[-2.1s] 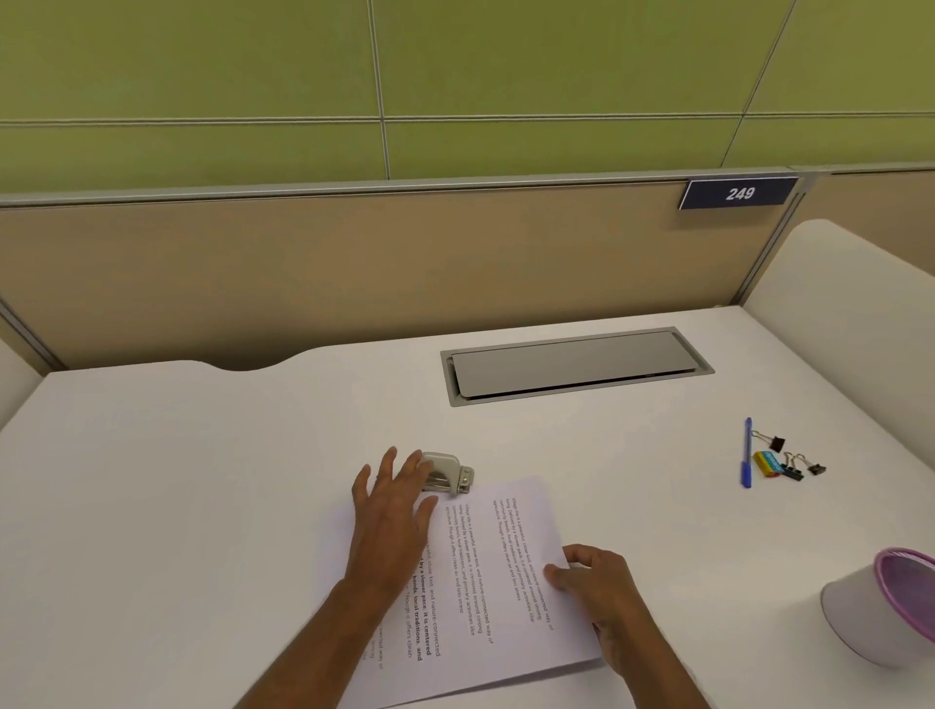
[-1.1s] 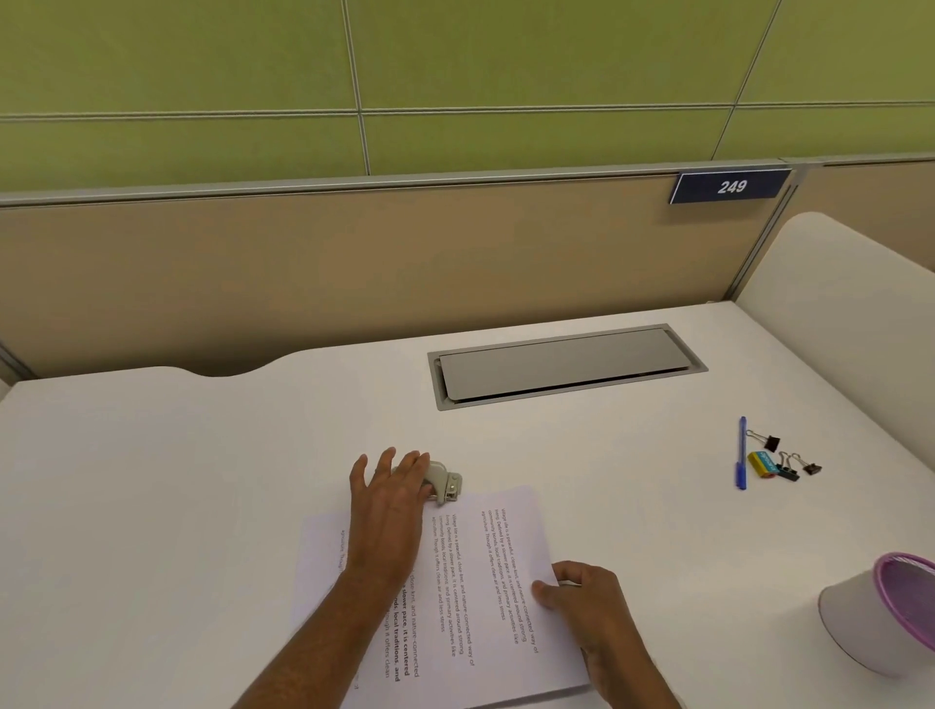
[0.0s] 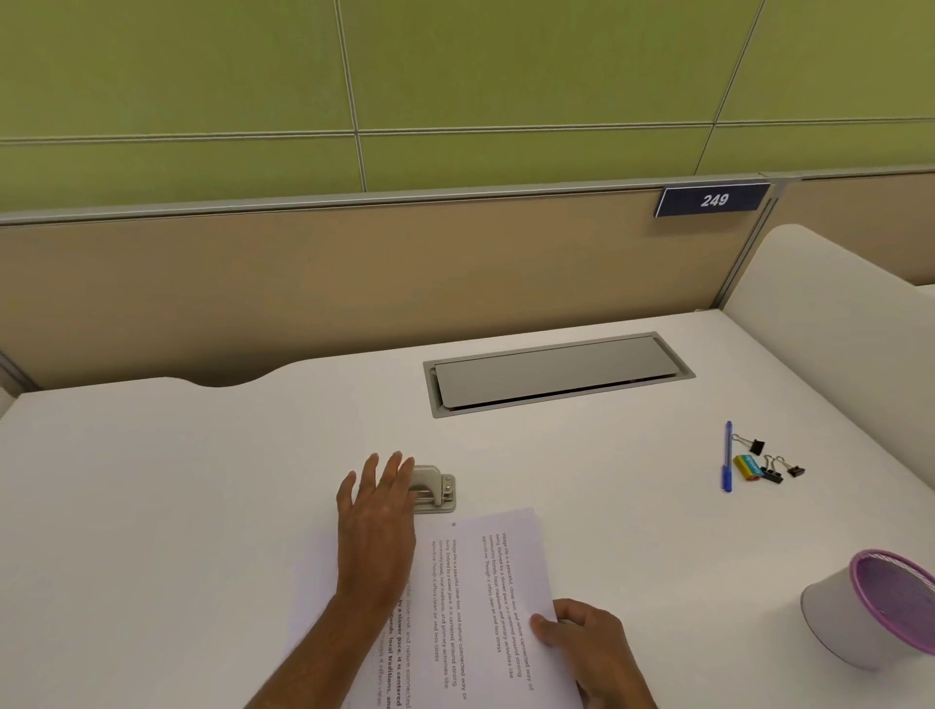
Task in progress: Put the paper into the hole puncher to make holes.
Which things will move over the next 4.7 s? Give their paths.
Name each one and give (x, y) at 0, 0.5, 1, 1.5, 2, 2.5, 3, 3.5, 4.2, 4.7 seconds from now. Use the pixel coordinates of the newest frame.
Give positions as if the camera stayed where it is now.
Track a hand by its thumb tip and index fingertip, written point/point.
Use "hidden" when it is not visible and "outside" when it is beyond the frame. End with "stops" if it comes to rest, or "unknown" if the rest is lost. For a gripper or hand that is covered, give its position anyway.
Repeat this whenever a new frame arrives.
stack of printed paper sheets: (435, 621) (440, 644) (435, 666) (434, 672) (400, 632) (385, 687) (389, 690) (402, 688) (406, 666) (388, 674)
left hand: (407, 502)/(406, 468) (420, 564)/(410, 522) (397, 572)/(402, 550) (359, 594)/(365, 571) (281, 625)/(289, 599) (254, 706)/(270, 680) outside/(274, 702) outside/(289, 696) (278, 698)/(304, 666) (257, 680)/(281, 651)
right hand: (533, 635)/(529, 634) (545, 649)/(540, 650) (573, 659)/(566, 656) (497, 707)/(496, 677) (491, 631)/(479, 600) (469, 681)/(463, 647) (479, 678)/(472, 631) (523, 658)/(525, 645) (553, 648)/(550, 671) (508, 687)/(507, 631)

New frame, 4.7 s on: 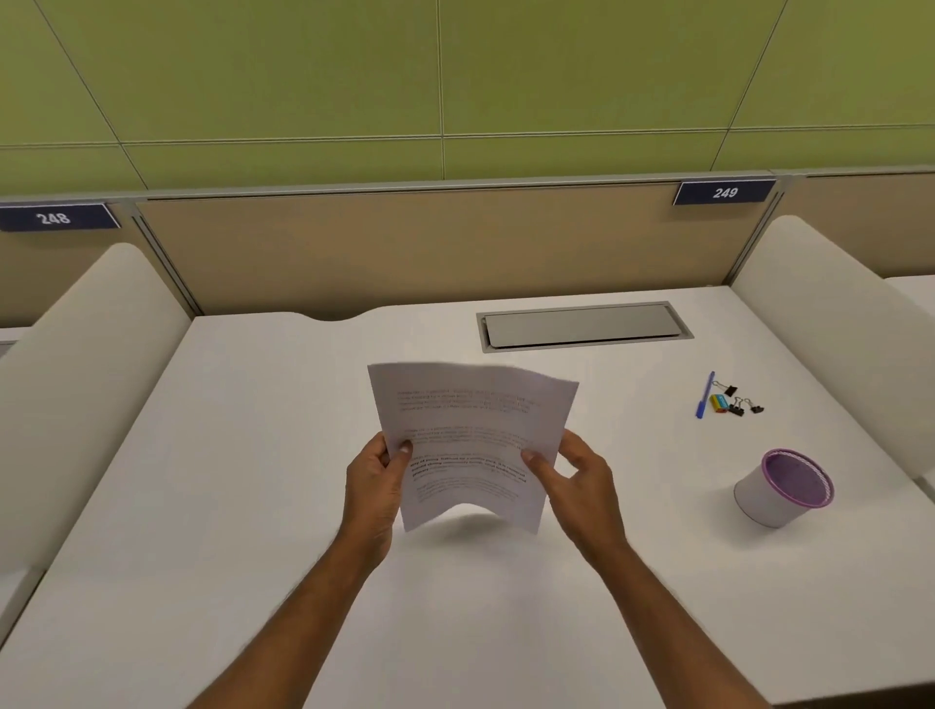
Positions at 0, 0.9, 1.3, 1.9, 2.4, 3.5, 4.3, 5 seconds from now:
stack of printed paper sheets: (470, 443) (484, 429) (489, 426) (448, 417) (373, 412) (350, 420) (334, 408) (255, 436)
left hand: (407, 441)/(419, 429) (421, 427)/(429, 409) (426, 425)/(434, 404) (386, 421)/(392, 403) (309, 421)/(315, 398) (292, 430)/(295, 410) (271, 412)/(283, 400) (193, 476)/(194, 472)
right hand: (529, 453)/(531, 430) (544, 445)/(543, 423) (553, 445)/(559, 441) (515, 446)/(504, 443) (442, 441)/(429, 432) (382, 440)/(386, 418) (379, 417)/(374, 406) (293, 440)/(289, 428)

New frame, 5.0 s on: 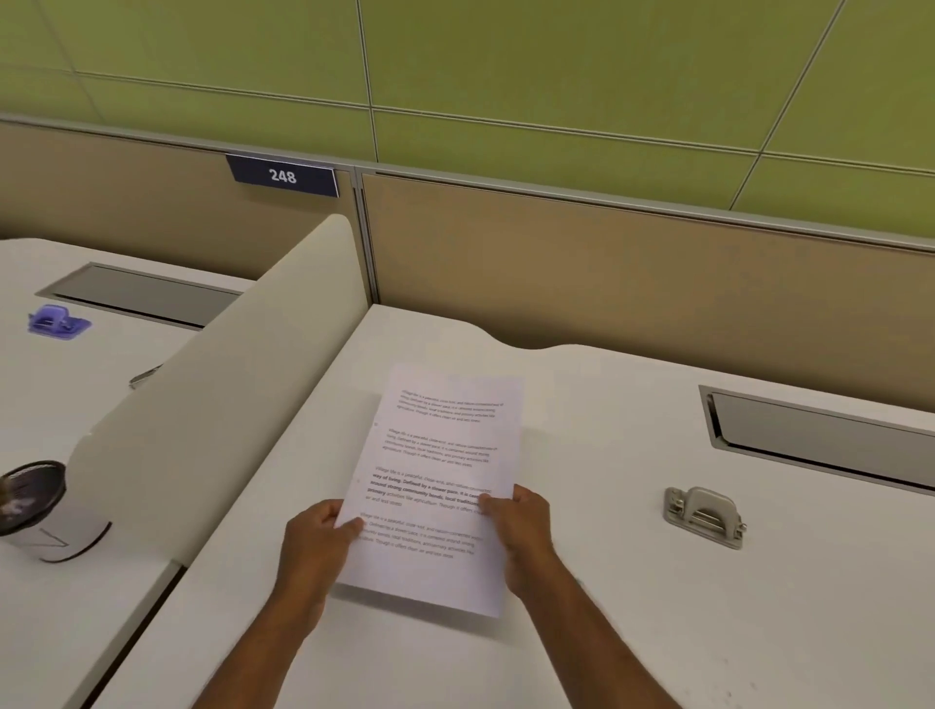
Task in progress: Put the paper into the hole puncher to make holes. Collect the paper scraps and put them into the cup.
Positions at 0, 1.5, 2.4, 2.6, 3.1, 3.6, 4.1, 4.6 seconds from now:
stack of printed paper sheets: (434, 487) (373, 493) stops
left hand: (359, 520)/(360, 513) (345, 513)/(327, 489) (645, 692)/(614, 629) (645, 693)/(615, 628) (638, 691)/(616, 628) (639, 689)/(620, 630) (642, 692)/(621, 629) (658, 692)/(622, 625)
right hand: (479, 510)/(477, 491) (476, 530)/(496, 507) outside/(735, 658) outside/(724, 666) outside/(692, 658) outside outside outside/(751, 671)

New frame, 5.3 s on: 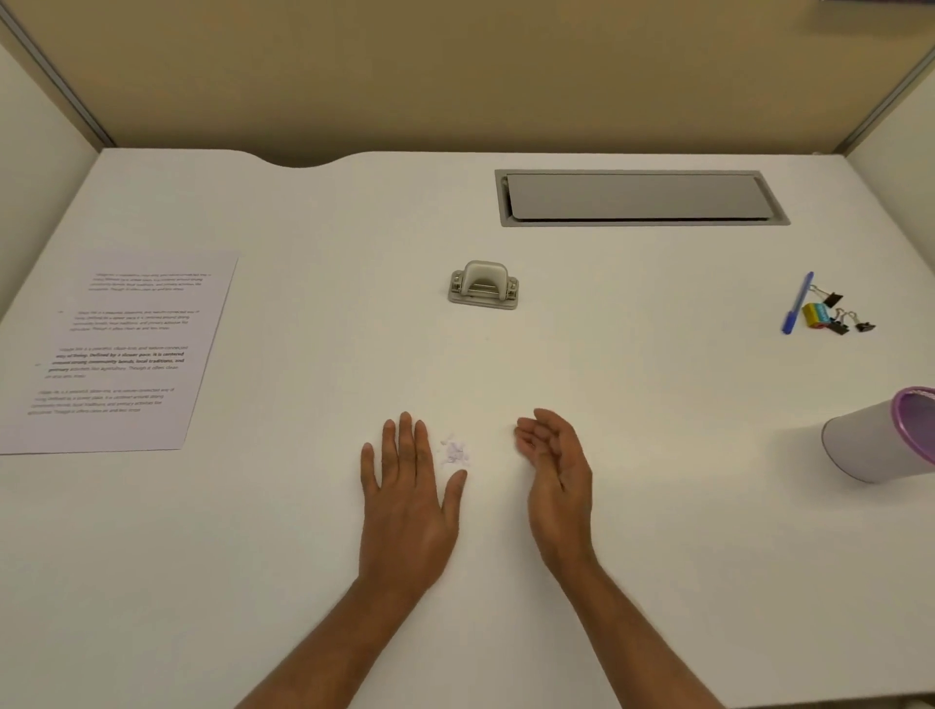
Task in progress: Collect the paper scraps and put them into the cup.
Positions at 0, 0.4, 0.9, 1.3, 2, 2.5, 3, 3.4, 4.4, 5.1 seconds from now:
left hand: (454, 474)/(414, 427) (472, 481)/(427, 434) (462, 486)/(442, 437) (448, 506)/(429, 455) (452, 476)/(427, 427) (447, 468)/(428, 421) (434, 482)/(422, 432) (427, 479)/(419, 429) (420, 472)/(407, 431) (421, 471)/(411, 430)
right hand: (545, 447)/(534, 415) (520, 457)/(513, 423) (473, 461)/(474, 419) (473, 473)/(498, 416) (474, 415)/(505, 376) (467, 414)/(500, 371) (465, 455)/(460, 428) (452, 471)/(449, 431) (469, 469)/(454, 459) (468, 474)/(452, 458)

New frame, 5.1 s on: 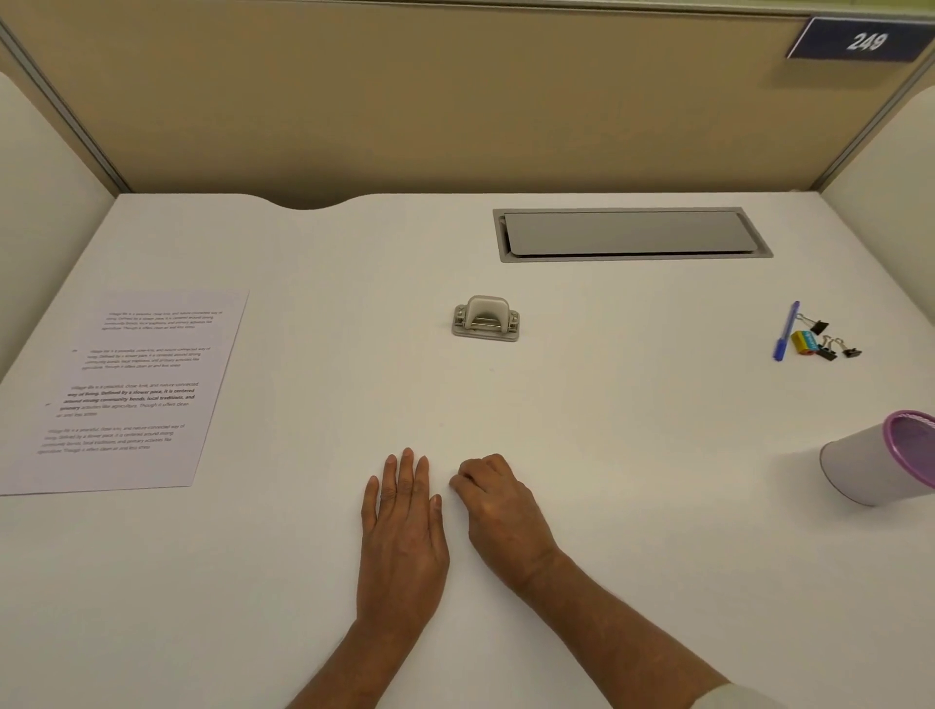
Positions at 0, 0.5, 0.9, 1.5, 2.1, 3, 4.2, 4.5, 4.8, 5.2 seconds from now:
small pile of paper scraps: hidden (499, 464) (603, 455) outside (926, 440) (922, 459) hidden hidden hidden hidden
left hand: (430, 504)/(419, 462) (422, 493)/(412, 453) (500, 469)/(489, 423) (724, 445)/(713, 402) (741, 452)/(721, 417) (729, 459)/(716, 423) (426, 507)/(410, 466) (422, 507)/(407, 467) (441, 491)/(408, 463) (444, 486)/(405, 462)
right hand: (476, 505)/(459, 489) (494, 466)/(496, 455) (607, 469)/(591, 441) outside outside/(928, 427) outside (530, 468)/(513, 451) (491, 470)/(471, 464) (511, 455)/(496, 445) (487, 463)/(474, 450)

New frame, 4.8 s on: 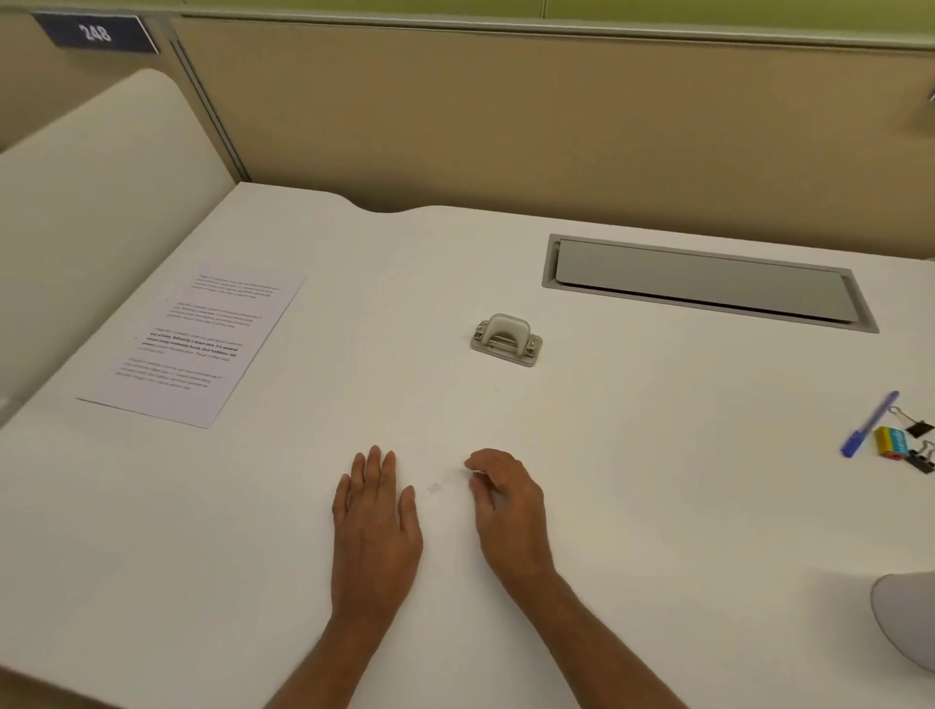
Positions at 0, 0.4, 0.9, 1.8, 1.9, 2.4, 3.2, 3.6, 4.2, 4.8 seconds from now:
left hand: (404, 494)/(386, 459) (408, 490)/(382, 457) (380, 500)/(379, 460) (381, 501)/(380, 460) (381, 502)/(380, 460) (382, 503)/(381, 460) (383, 497)/(382, 461) (424, 494)/(422, 469) (447, 483)/(450, 480) (440, 482)/(445, 485)
right hand: (484, 478)/(470, 463) (455, 479)/(445, 463) (454, 484)/(440, 466) (429, 529)/(417, 522) (428, 509)/(418, 507) (428, 504)/(418, 502) (487, 492)/(487, 472) (501, 522)/(510, 501) (511, 486)/(525, 502) (538, 475)/(506, 456)

